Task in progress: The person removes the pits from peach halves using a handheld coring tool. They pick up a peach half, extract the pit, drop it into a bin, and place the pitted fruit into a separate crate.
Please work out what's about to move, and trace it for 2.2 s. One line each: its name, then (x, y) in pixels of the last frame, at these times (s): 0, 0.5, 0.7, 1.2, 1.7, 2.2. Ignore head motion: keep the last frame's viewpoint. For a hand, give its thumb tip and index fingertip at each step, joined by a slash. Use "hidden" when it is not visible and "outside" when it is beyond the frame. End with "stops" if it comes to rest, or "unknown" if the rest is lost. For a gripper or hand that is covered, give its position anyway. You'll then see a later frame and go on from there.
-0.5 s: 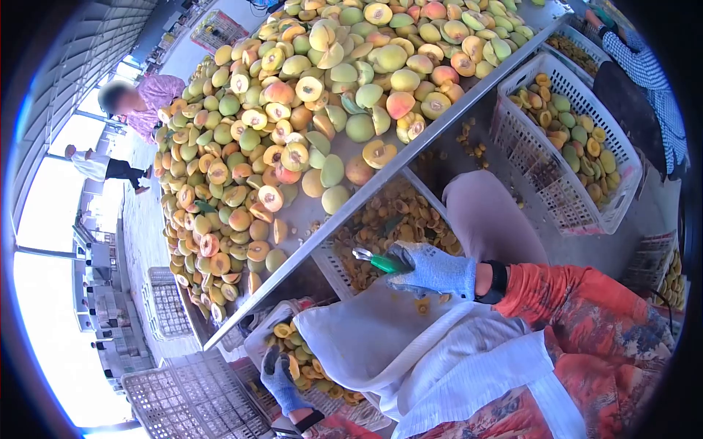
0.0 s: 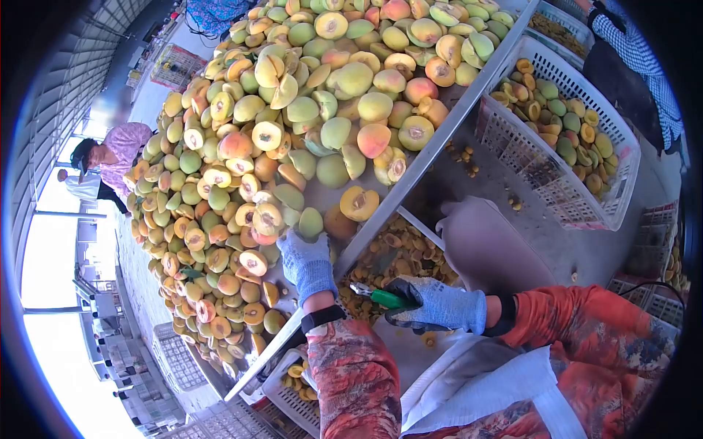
green-handled coring tool: (383, 296) (369, 338) (361, 384) (367, 402) (374, 409) (360, 387)
yellow-green peach half: (289, 198) (341, 367) (329, 400) (345, 419) (342, 430) (353, 418)
left hand: (321, 237)/(294, 228) (333, 390)/(304, 347) (314, 400)/(306, 372) (338, 412)/(324, 392) (319, 431)/(311, 411) (334, 424)/(330, 389)
right hand: (390, 318)/(389, 301) (362, 364)/(354, 342) (370, 407)/(364, 383) (396, 398)/(370, 387) (395, 418)/(374, 405) (366, 415)/(363, 392)

